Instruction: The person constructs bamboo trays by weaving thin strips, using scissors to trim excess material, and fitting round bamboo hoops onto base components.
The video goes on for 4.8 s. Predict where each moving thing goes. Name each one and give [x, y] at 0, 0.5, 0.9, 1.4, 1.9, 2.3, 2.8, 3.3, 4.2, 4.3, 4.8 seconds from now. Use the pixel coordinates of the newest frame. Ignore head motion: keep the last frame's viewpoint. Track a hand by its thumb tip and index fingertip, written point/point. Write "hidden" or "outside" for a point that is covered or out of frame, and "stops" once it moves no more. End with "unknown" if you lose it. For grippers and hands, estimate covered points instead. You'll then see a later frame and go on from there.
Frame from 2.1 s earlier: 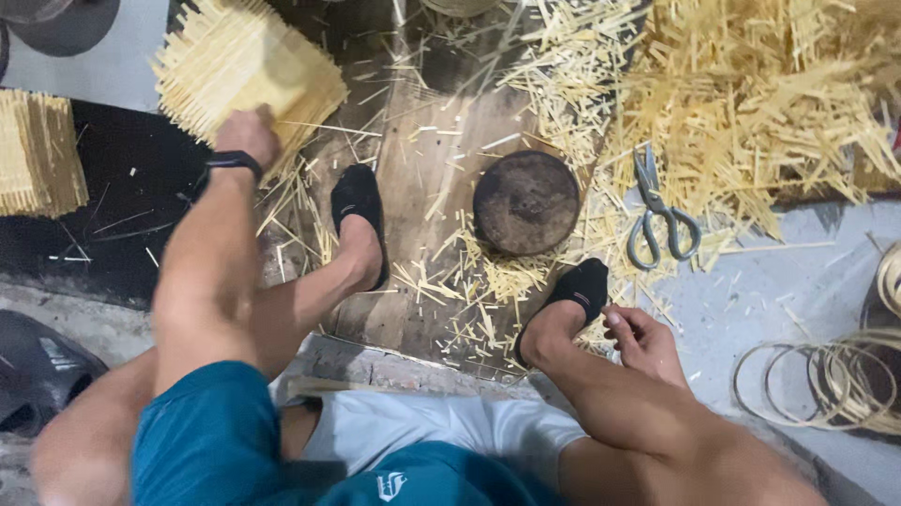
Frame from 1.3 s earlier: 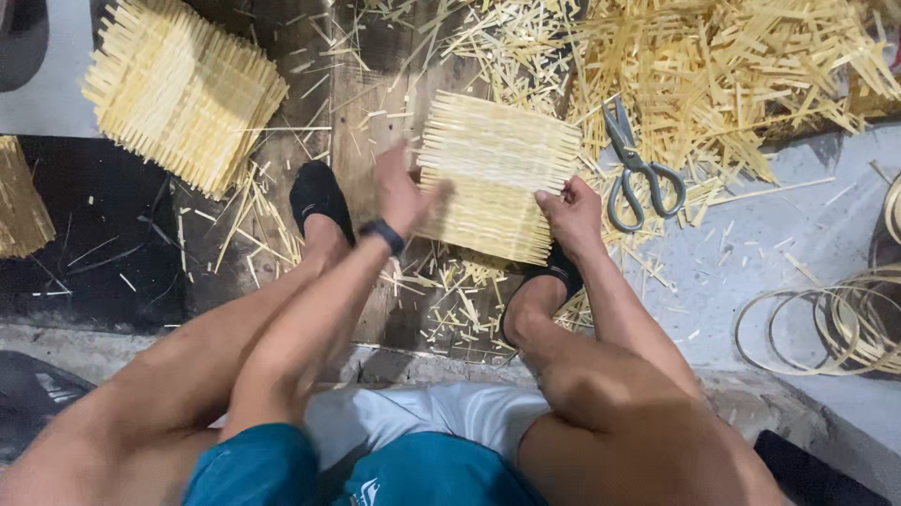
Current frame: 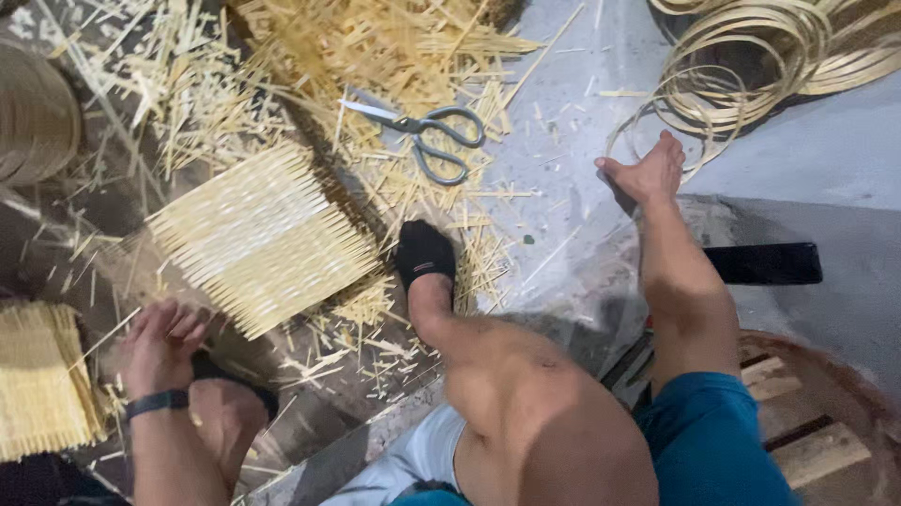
bunch of bamboo hoops: [690, 110] [684, 123] [682, 154] [587, 173] [597, 165] [597, 154] stops
single bamboo hoop: hidden hidden hidden hidden hidden [579, 162] [312, 178] [332, 317] [259, 262] [258, 263] [295, 217]
left hand: [169, 310]/[164, 307] [47, 370]/[28, 368] [41, 386]/[54, 393] [35, 381]/[11, 375] [25, 347]/[13, 341] [231, 254]/[215, 235] [226, 177]/[270, 165] [172, 199]/[250, 261] [129, 219]/[145, 255] [128, 220]/[143, 256] [232, 238]/[224, 230]
right hand: [604, 157]/[669, 128] [617, 113]/[692, 105] [626, 138]/[681, 118] [562, 217]/[572, 206] [606, 187]/[607, 185] [598, 157]/[600, 158] [403, 253]/[365, 234] [235, 286]/[218, 266] [271, 153]/[300, 190] [272, 163]/[304, 195] [335, 173]/[343, 164]

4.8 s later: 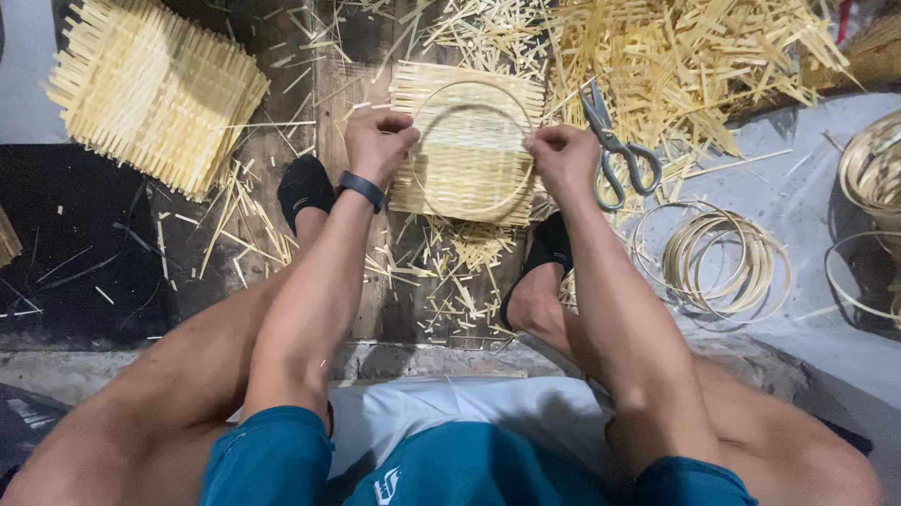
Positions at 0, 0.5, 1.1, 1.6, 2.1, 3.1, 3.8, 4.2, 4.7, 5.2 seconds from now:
woven bamboo mat: [466, 143] [466, 143] [466, 143] [466, 143] [504, 133] [485, 149] [535, 167] [518, 106] hidden hidden
grey-handled scissors: [615, 146] [615, 146] [615, 146] [615, 146] [615, 146] [615, 146] [608, 162] [599, 198] [542, 188] [551, 176]
single bamboo hoop: [472, 149] [470, 149] [473, 159] [476, 162] [489, 157] [478, 153] hidden hidden hidden hidden
left hand: [415, 129]/[412, 118] [413, 139]/[410, 130] [418, 151]/[413, 140] [420, 148]/[413, 139] [482, 109]/[488, 100] [488, 114]/[480, 101] [473, 207]/[505, 158] [503, 168]/[483, 101] [501, 161]/[459, 103] [506, 173]/[461, 107]
right hand: [531, 138]/[538, 135] [524, 149]/[528, 139] [529, 159]/[536, 151] [522, 162]/[535, 151] [444, 225]/[449, 175] [642, 71]/[635, 77] [611, 208]/[634, 181] [586, 226]/[598, 227] [529, 205]/[536, 224] [552, 201]/[586, 187]

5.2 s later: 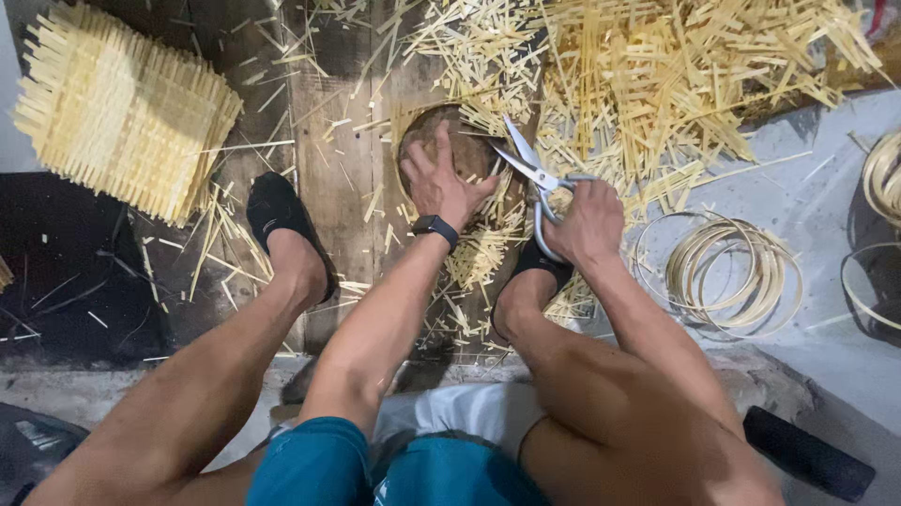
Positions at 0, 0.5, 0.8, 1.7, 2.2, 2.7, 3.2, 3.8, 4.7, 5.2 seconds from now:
round dark wooden mold: [450, 160] [465, 160] [468, 166] [472, 169] [467, 170] [462, 170] [460, 173] [470, 172] stops
grey-handled scissors: [546, 181] [549, 154] [553, 158] [545, 152] [552, 154] [551, 162] [551, 157] [546, 151] [551, 157] [631, 139]
left hand: [495, 183]/[442, 117] [492, 192]/[462, 122] [481, 208]/[481, 132] [481, 212]/[489, 133] [481, 210]/[491, 139] [492, 212]/[476, 136] [476, 217]/[486, 143] [494, 209]/[480, 138] [477, 225]/[504, 162] [483, 183]/[481, 127]
right hand: [546, 210]/[584, 194] [556, 179]/[581, 162] [557, 183]/[590, 161] [563, 178]/[583, 156] [561, 173]/[589, 152] [563, 178]/[584, 164] [567, 174]/[586, 158] [550, 179]/[583, 152] [565, 181]/[593, 154] [609, 170]/[653, 159]

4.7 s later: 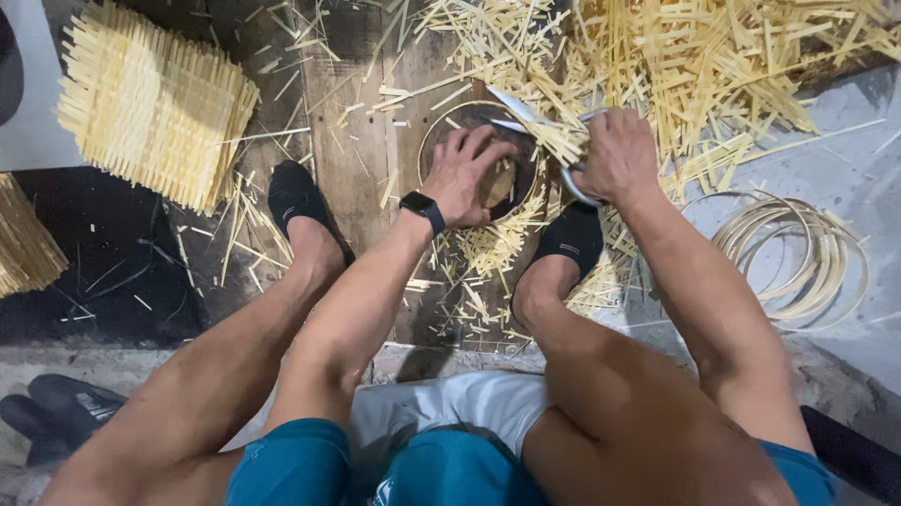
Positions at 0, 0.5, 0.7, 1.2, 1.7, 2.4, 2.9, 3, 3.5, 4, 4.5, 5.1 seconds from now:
woven bamboo mat: hidden hidden hidden hidden hidden hidden [503, 143] [469, 143] [452, 126] outside hidden hidden
round dark wooden mold: [481, 162] [476, 160] [475, 167] [491, 174] [486, 170] [480, 153] [523, 160] [551, 170] [601, 187] [611, 189] [601, 185] [500, 126]
grey-handled scissors: [560, 138] [651, 114] [650, 111] stops
single bamboo hoop: [479, 160] [476, 158] [475, 166] [491, 172] [486, 170] [480, 153] [508, 146] [469, 143] [452, 126] hidden hidden hidden
left hand: [483, 214]/[509, 146] [488, 169]/[484, 110] [482, 103]/[468, 92] [503, 105]/[494, 104] [437, 166]/[430, 164] [443, 182]/[441, 174] [465, 147]/[469, 135] [406, 126]/[421, 133] [405, 179]/[408, 151] outside unknown
right hand: [579, 162]/[609, 132] [629, 148]/[678, 134] [608, 153]/[630, 131] [540, 161]/[547, 164] [540, 178]/[545, 178] [527, 178]/[527, 187] [534, 187]/[524, 175] [587, 190]/[555, 172] [639, 207]/[612, 175] [654, 213]/[625, 169] [642, 205]/[614, 177] [528, 156]/[518, 139]

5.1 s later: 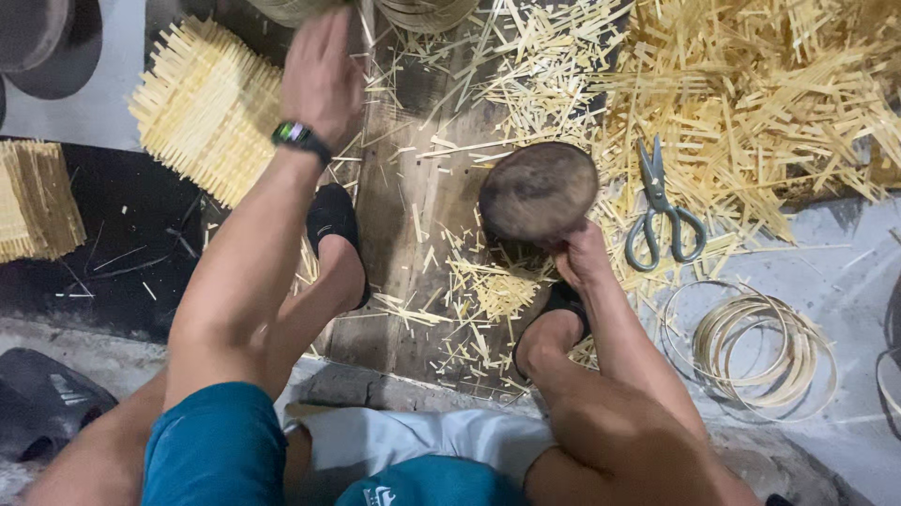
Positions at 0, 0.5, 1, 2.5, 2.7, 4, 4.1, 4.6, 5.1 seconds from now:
round dark wooden mold: [538, 194] [532, 218] [498, 200] hidden hidden hidden hidden hidden hidden
loosely woven bamboo mat: [218, 112] [202, 120] [257, 136] [349, 135] stops
single bamboo hoop: hidden hidden hidden [725, 344] [744, 327] [568, 204] [569, 196] [544, 221] [539, 236]
left hand: [342, 74]/[331, 36] [249, 176]/[238, 174] [243, 120]/[241, 132] [400, 159]/[375, 134] [435, 161]/[427, 144] [490, 162]/[518, 185] [485, 154]/[507, 168] [486, 160]/[482, 189] [484, 171]/[476, 196]
right hand: [559, 224]/[550, 208] [573, 245]/[558, 239] [569, 235]/[555, 241] [659, 354]/[675, 352] [670, 331]/[673, 334] [646, 212]/[619, 207] [659, 222]/[618, 224] [647, 208]/[614, 223] [620, 202]/[615, 232]

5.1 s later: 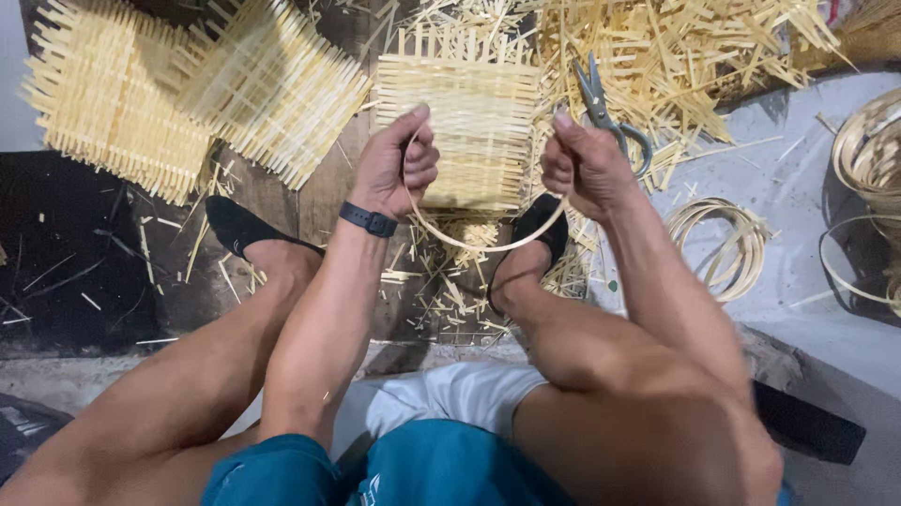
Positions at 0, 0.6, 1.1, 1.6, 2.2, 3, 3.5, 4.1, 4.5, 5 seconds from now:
round dark wooden mold: hidden hidden hidden hidden hidden hidden hidden [446, 138] [456, 134] [468, 143]
grey-handled scissors: [605, 119] [605, 119] [605, 119] [605, 119] [605, 119] [605, 119] [605, 119] [587, 142] [589, 158] [540, 158]
woven bamboo mat: [458, 124] [458, 124] [458, 124] [458, 124] [443, 141] [448, 142] [444, 142] [487, 104] [511, 127] hidden
single bamboo hoop: [487, 169] [459, 136] [450, 137] [451, 139] [446, 154] [448, 146] [444, 142] hidden hidden hidden
left hand: [419, 108]/[415, 138] [392, 121]/[388, 113] [392, 134]/[383, 125] [393, 137]/[384, 129] [407, 118]/[401, 106] [447, 81]/[446, 83] [456, 110]/[446, 73] [428, 207]/[437, 190] [477, 155]/[453, 87] [503, 176]/[464, 107]
right hand: [562, 118]/[562, 151] [526, 133]/[531, 130] [510, 136]/[514, 131] [509, 138]/[511, 133] [470, 175]/[484, 138] [466, 90]/[464, 80] [594, 50]/[589, 49] [593, 193]/[619, 169] [585, 198]/[605, 186] [551, 175]/[583, 152]

